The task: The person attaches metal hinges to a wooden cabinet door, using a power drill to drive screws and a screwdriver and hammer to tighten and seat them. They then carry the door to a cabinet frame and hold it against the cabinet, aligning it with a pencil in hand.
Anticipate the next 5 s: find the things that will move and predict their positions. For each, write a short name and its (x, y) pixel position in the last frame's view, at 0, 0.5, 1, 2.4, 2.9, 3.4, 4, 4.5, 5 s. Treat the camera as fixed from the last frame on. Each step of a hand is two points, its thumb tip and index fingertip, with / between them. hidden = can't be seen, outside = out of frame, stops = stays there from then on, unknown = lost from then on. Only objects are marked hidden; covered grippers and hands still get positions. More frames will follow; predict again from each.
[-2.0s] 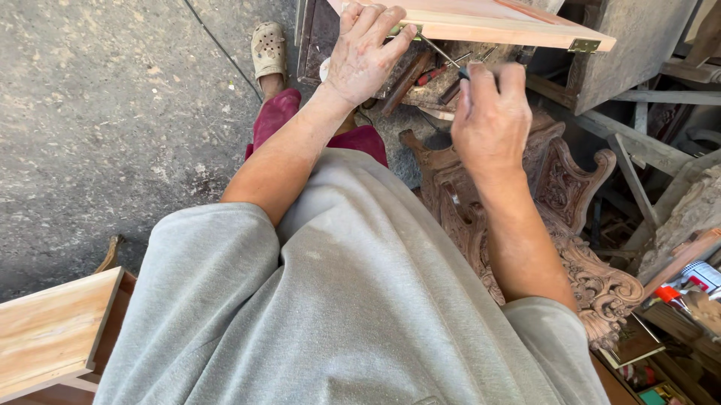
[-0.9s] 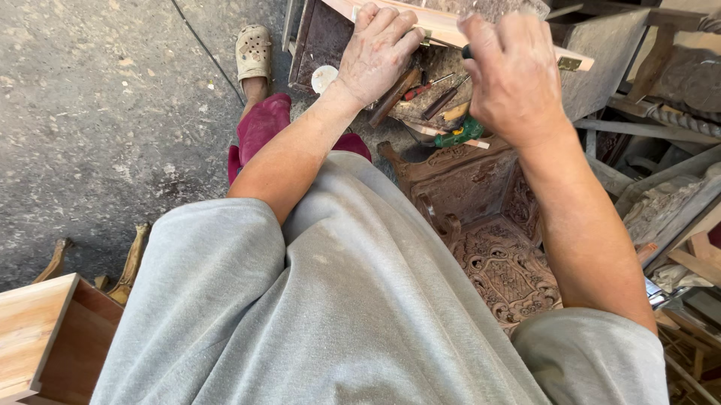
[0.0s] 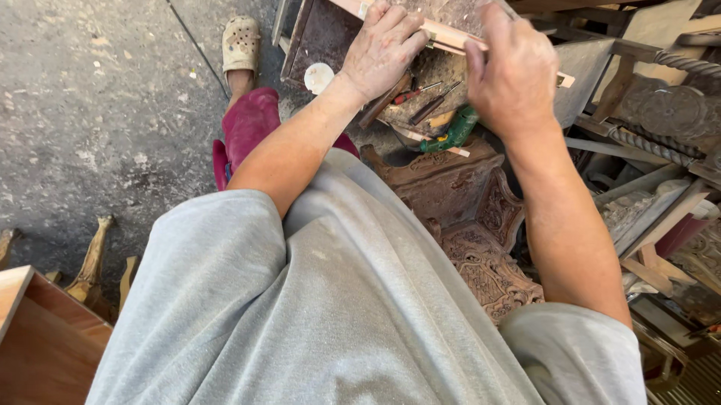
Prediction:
wooden cabinet door with brass hinges: (448, 37) (437, 33) (446, 28) (447, 52) (454, 71) (458, 60) (455, 72) (453, 73) (434, 41)
black-handled screwdriver: (482, 47) (474, 43) (465, 42) (496, 92) (419, 154) (468, 131) (447, 89) (441, 61) (421, 26)
left hand: (411, 48)/(424, 37) (417, 42)/(426, 35) (430, 41)/(438, 27) (408, 40)/(424, 23) (370, 21)/(378, 1) (389, 11)/outside (391, 29)/(399, 7) (403, 18)/(408, 6) (405, 19)/(404, 10)
right hand: (475, 50)/(502, 3) (475, 69)/(468, 39) (481, 66)/(464, 28) (501, 105)/(512, 75) (426, 138)/(426, 131) (460, 140)/(458, 134) (448, 104)/(448, 79) (440, 76)/(435, 51) (444, 56)/(450, 57)

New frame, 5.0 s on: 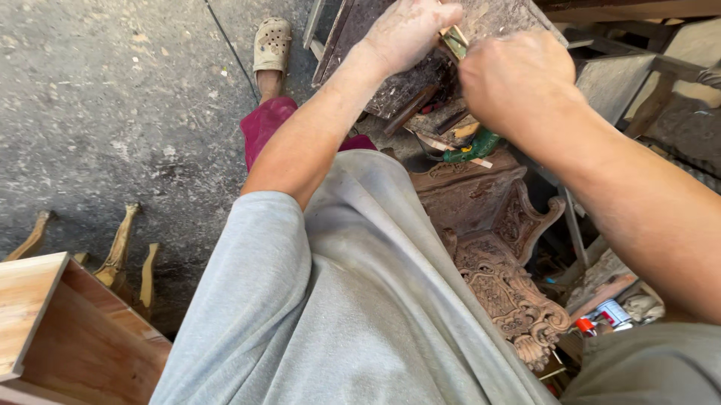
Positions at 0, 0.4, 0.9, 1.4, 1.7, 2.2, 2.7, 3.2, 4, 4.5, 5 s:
wooden cabinet door with brass hinges: (473, 62) (477, 70) (485, 72) (493, 75) (494, 69) (499, 62) (509, 61) (468, 55) (485, 82) (526, 90) (520, 88)
black-handled screwdriver: (464, 51) (483, 57) (512, 94) (501, 93) (511, 77) (514, 59) (581, 111) (460, 148) (450, 117) (488, 125) (477, 72)
left hand: (444, 38)/(444, 29) (462, 33)/(462, 29) unknown
right hand: (486, 83)/(491, 83) (506, 91)/(499, 76) (518, 102)/(514, 82) (498, 98)/(499, 73) (508, 86)/(504, 71) (512, 79)/(527, 80) (574, 128)/(571, 124) (450, 135)/(450, 132) (447, 108)/(451, 108) (460, 123)/(467, 117) (449, 81)/(457, 72)

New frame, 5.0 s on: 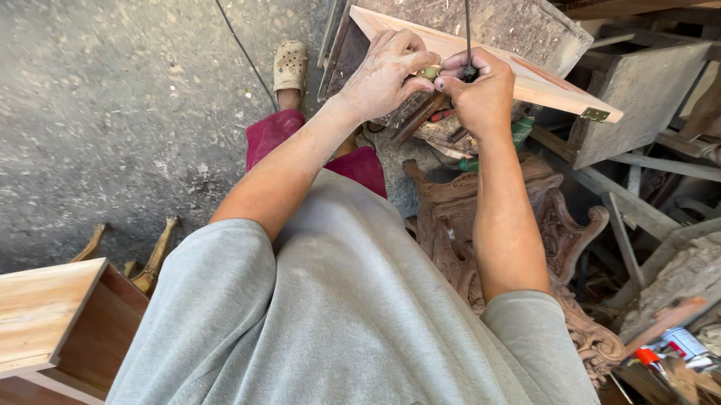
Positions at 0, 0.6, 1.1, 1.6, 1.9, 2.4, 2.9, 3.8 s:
wooden cabinet door with brass hinges: (513, 79) (509, 87) (487, 71) (485, 72) (487, 73) (489, 71) (478, 65) (461, 59)
black-handled screwdriver: (469, 68) (461, 57) (472, 55) (507, 111) (488, 106) (488, 97) (469, 84) hidden
left hand: (431, 94)/(435, 61) (425, 86)/(429, 60) (433, 85)/(435, 56) (429, 70)/(434, 52) (428, 66)/(432, 53) (431, 65)/(433, 51) (432, 64)/(433, 50) (433, 52)/(435, 40)
right hand: (440, 79)/(448, 70) (429, 73)/(438, 64) (444, 75)/(448, 57) (498, 116)/(508, 86) (486, 116)/(493, 98) (486, 108)/(493, 90) (491, 109)/(482, 84) unknown

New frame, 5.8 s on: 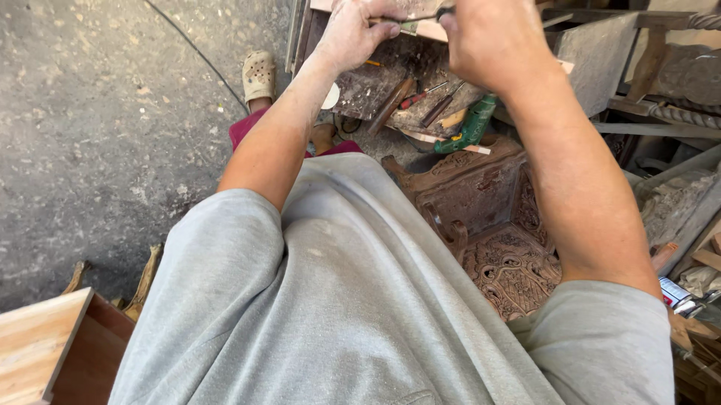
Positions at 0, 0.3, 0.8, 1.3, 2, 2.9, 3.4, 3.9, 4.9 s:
wooden cabinet door with brass hinges: (430, 25) (435, 33) (481, 54) (492, 64) (493, 65) (433, 28) (441, 19) (435, 25) (417, 28)
black-handled screwdriver: hidden hidden (406, 31) (417, 32) (406, 33) (435, 28) (460, 10) (455, 27) (469, 30)
left hand: (405, 26)/(408, 8) (403, 31)/(409, 13) (387, 40)/(405, 16) (388, 37)/(406, 19) (390, 39)/(408, 17) (406, 28)/(421, 11) (405, 18)/outside (406, 29)/(421, 11) (409, 29)/(422, 18)

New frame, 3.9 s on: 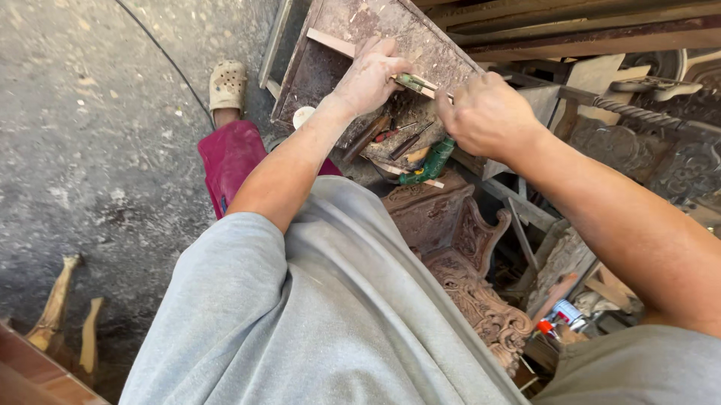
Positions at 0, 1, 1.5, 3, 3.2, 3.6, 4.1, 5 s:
wooden cabinet door with brass hinges: (422, 87) (407, 86) (406, 88) (405, 81) (406, 82) (410, 86) (407, 85) (403, 86)
black-handled screwdriver: (444, 96) (454, 99) (456, 93) (450, 101) (447, 97) (451, 92) (459, 102) (451, 106)
right hand: (460, 114)/(443, 86) (466, 108)/(463, 80) (457, 103)/(459, 77) (452, 105)/(449, 62) (460, 114)/(446, 86) (468, 109)/(472, 91) (464, 100)/(466, 88) (453, 106)/(451, 79)

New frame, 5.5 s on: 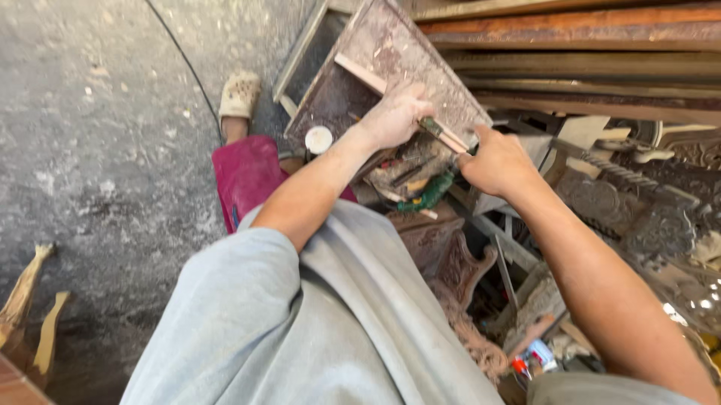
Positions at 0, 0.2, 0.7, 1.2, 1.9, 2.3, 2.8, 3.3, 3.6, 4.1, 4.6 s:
wooden cabinet door with brass hinges: (424, 121) (424, 122) (424, 124) (419, 132) (420, 130) (417, 130) (442, 145) (419, 130) (404, 121) (388, 123) (380, 126)
black-handled screwdriver: (467, 151) (463, 149) (464, 144) (455, 158) (461, 156) (449, 154) (474, 196) (397, 216) (418, 190) (420, 177) (421, 174)
left hand: (419, 121)/(431, 117) (417, 126)/(431, 119) (415, 128)/(430, 121) (408, 135)/(423, 131) (410, 132)/(423, 127) (408, 130)/(419, 127) (404, 136)/(410, 119) unknown
right hand: (467, 153)/(469, 128) (472, 164)/(459, 131) (477, 161)/(465, 129) (464, 171)/(448, 138) (457, 157)/(462, 124) (456, 165)/(453, 136) (471, 199)/(474, 185) (390, 211)/(391, 213) (414, 180)/(415, 178) (417, 169)/(425, 169) (418, 163)/(421, 164)

